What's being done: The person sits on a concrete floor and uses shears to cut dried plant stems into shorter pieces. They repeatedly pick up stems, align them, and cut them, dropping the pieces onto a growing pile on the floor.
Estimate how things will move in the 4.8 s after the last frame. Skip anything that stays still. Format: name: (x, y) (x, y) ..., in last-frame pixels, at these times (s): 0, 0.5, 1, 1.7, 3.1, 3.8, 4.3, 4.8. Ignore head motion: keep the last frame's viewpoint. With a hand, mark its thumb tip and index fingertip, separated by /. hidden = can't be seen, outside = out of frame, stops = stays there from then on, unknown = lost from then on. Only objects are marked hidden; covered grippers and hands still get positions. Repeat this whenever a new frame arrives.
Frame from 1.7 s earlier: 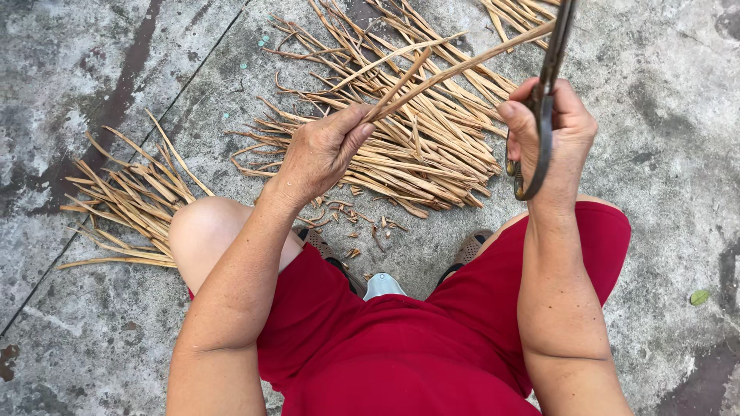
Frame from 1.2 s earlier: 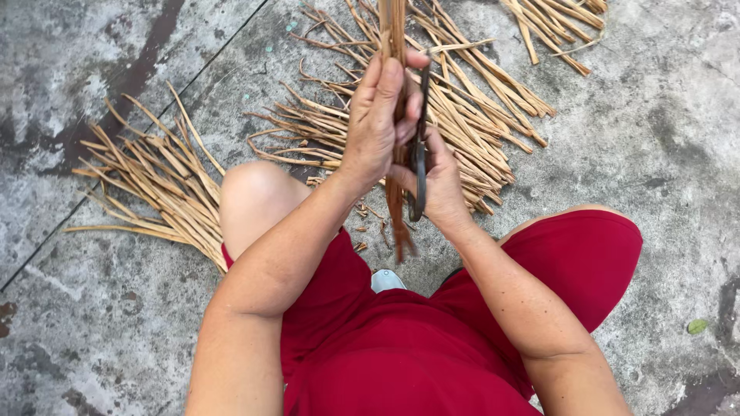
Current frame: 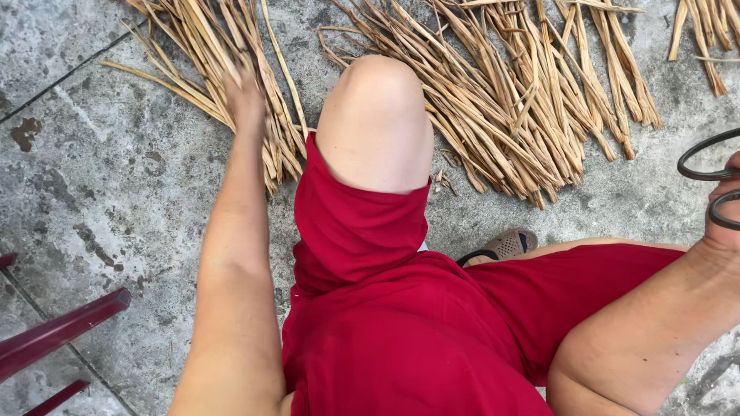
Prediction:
large dark metal shears: hidden outside outside outside (682, 99) outside outside outside
pair of dried stems: hidden hidden hidden hidden (540, 77) (468, 143) (497, 145) (662, 19)

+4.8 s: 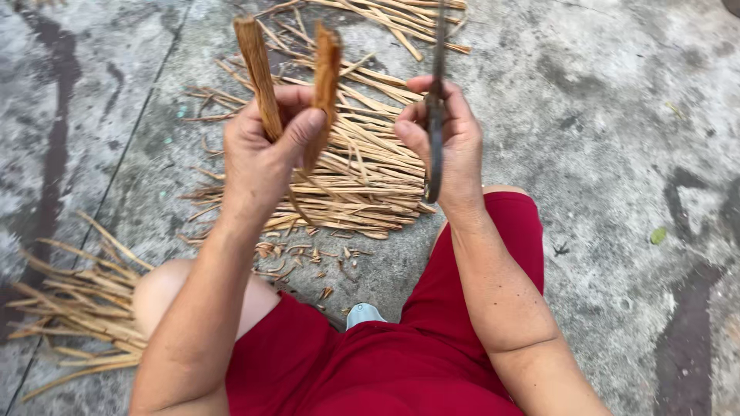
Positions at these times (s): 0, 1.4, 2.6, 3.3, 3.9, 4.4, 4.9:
large dark metal shears: (436, 102) (347, 151) (361, 136) (394, 130) (390, 134) (351, 154) (333, 167)
pair of dried stems: (295, 121) (297, 182) (309, 191) (328, 195) (320, 210) (303, 188) (299, 197)
left hand: (317, 118)/(316, 104) (298, 151)/(296, 147) (321, 163)/(316, 154) (358, 184)/(358, 179) (306, 158)/(314, 152) (304, 157)/(305, 147) (299, 161)/(301, 156)
right hand: (391, 125)/(410, 84) (319, 196)/(336, 129) (327, 166)/(341, 134) (346, 157)/(366, 122) (343, 169)/(364, 133) (319, 195)/(337, 132) (306, 209)/(325, 157)

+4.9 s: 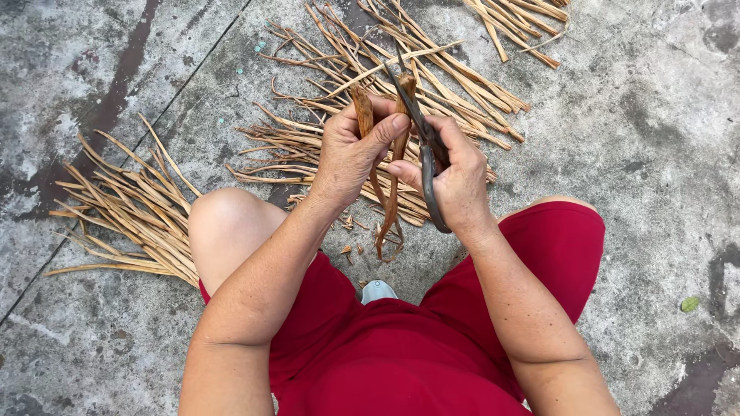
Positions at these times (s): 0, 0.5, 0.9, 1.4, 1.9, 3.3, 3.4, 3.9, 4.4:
large dark metal shears: (425, 136) (430, 129) (419, 121) (382, 144) (361, 232) (494, 112) (495, 112) (464, 123) (466, 120)
pair of dried stems: (385, 156) (376, 134) (388, 128) (365, 103) (299, 140) (352, 145) (352, 142) (342, 126) (418, 162)
left hand: (399, 120)/(399, 116) (387, 126)/(385, 117) (442, 232)/(450, 197) (350, 102)/(383, 103) (253, 43)/(270, 28) (368, 148)/(376, 150) (367, 144)/(376, 148) (356, 109)/(372, 104) (430, 172)/(407, 91)
right hand: (386, 170)/(419, 124) (410, 135)/(403, 139) (401, 137)/(385, 133) (366, 173)/(378, 135) (351, 249)/(347, 224) (462, 127)/(471, 113) (462, 127)/(471, 115) (417, 154)/(437, 123) (426, 143)/(436, 127)

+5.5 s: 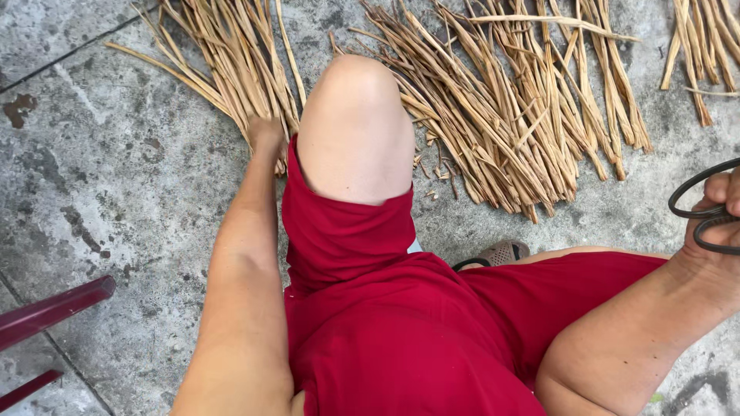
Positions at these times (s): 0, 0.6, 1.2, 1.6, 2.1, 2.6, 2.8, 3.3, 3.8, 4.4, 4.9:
large dark metal shears: hidden (737, 251) outside outside (735, 164) (592, 126) (600, 109) (606, 149) (565, 175) (528, 163) (551, 172)
bunch of thick dried stems: hidden hidden (457, 124) (449, 127) (463, 119) (502, 30) (536, 71) (557, 146) (569, 121) (523, 87) (554, 109)
left hand: (271, 108)/(246, 106) (426, 26)/(409, 10) (476, 108)/(464, 126) (465, 110)/(460, 119) (496, 92)/(483, 101) outside/(509, 14) (515, 40)/(519, 55) (522, 137)/(529, 154) (551, 132)/(554, 123) (555, 57)/(564, 48) (587, 114)/(584, 98)

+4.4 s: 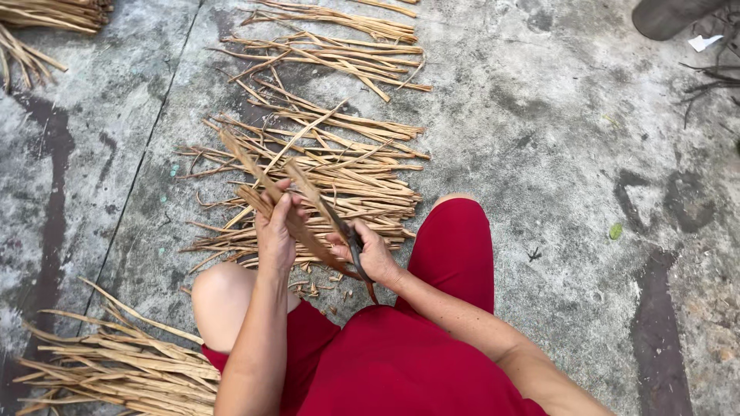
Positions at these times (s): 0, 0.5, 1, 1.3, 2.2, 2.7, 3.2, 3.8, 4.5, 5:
large dark metal shears: (350, 240) (359, 239) (377, 219) (359, 224) (355, 229) (361, 230) (370, 224) (383, 197) (368, 169) (381, 177)
bunch of thick dried stems: (295, 220) (315, 220) (301, 224) (312, 232) (314, 234) (316, 234) (328, 236) (327, 242) (344, 266) (327, 256)
left hand: (287, 197)/(289, 185) (327, 210)/(318, 204) (314, 222)/(314, 214) (332, 229)/(327, 230) (332, 233)/(330, 229) (335, 232)/(333, 230) (344, 239)/(343, 236) (344, 242)/(349, 233) (332, 252)/(360, 243) (318, 236)/(317, 224)
right hand: (332, 248)/(344, 239) (339, 253)/(344, 232) (355, 253)/(368, 204) (344, 271)/(357, 211) (337, 269)/(348, 217) (343, 264)/(351, 221) (352, 249)/(361, 223) (356, 223)/(363, 197) (346, 218)/(343, 178) (352, 223)/(355, 184)

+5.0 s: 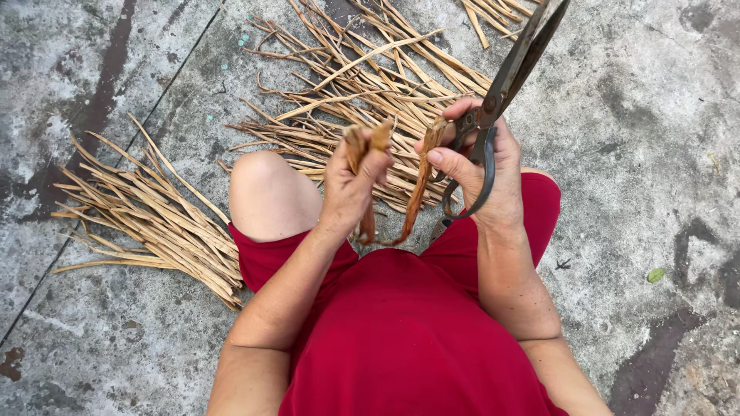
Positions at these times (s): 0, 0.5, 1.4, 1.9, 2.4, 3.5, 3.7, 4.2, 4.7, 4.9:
large dark metal shears: (486, 116) (497, 117) (422, 159) (422, 169) (457, 168) (478, 126) (492, 120) (491, 121) (487, 121) (480, 122)
left hand: (386, 155)/(386, 144) (418, 175)/(412, 157) (394, 150)/(398, 143) (393, 152)/(395, 145) (394, 150)/(400, 137) (401, 164)/(408, 147) (408, 166)/(400, 156) (391, 155)/(404, 151) (405, 162)/(400, 139) (406, 160)/(400, 147)
right hand: (431, 154)/(451, 113) (431, 150)/(458, 105) (389, 203)/(426, 144) (392, 197)/(420, 150) (416, 178)/(436, 156) (435, 152)/(452, 121) (447, 149)/(465, 115) (444, 145)/(464, 114) (443, 143)/(461, 115) (440, 145)/(455, 116)

